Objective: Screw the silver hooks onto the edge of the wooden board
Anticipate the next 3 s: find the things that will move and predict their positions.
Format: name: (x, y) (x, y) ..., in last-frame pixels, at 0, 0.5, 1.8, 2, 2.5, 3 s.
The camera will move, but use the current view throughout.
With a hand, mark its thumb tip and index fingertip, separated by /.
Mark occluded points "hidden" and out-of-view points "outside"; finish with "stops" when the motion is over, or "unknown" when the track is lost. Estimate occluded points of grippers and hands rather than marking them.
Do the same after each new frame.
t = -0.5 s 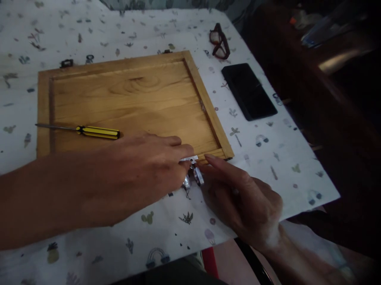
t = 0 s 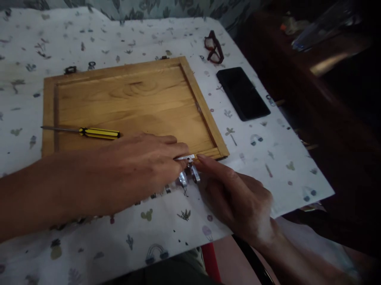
silver metal hook rail: (185, 173) (143, 189) (135, 189) stops
right hand: (211, 177)/(198, 155) (214, 179)/(197, 157) (194, 180)/(195, 157) (194, 180)/(195, 157) (194, 180)/(192, 159) (194, 180)/(193, 161)

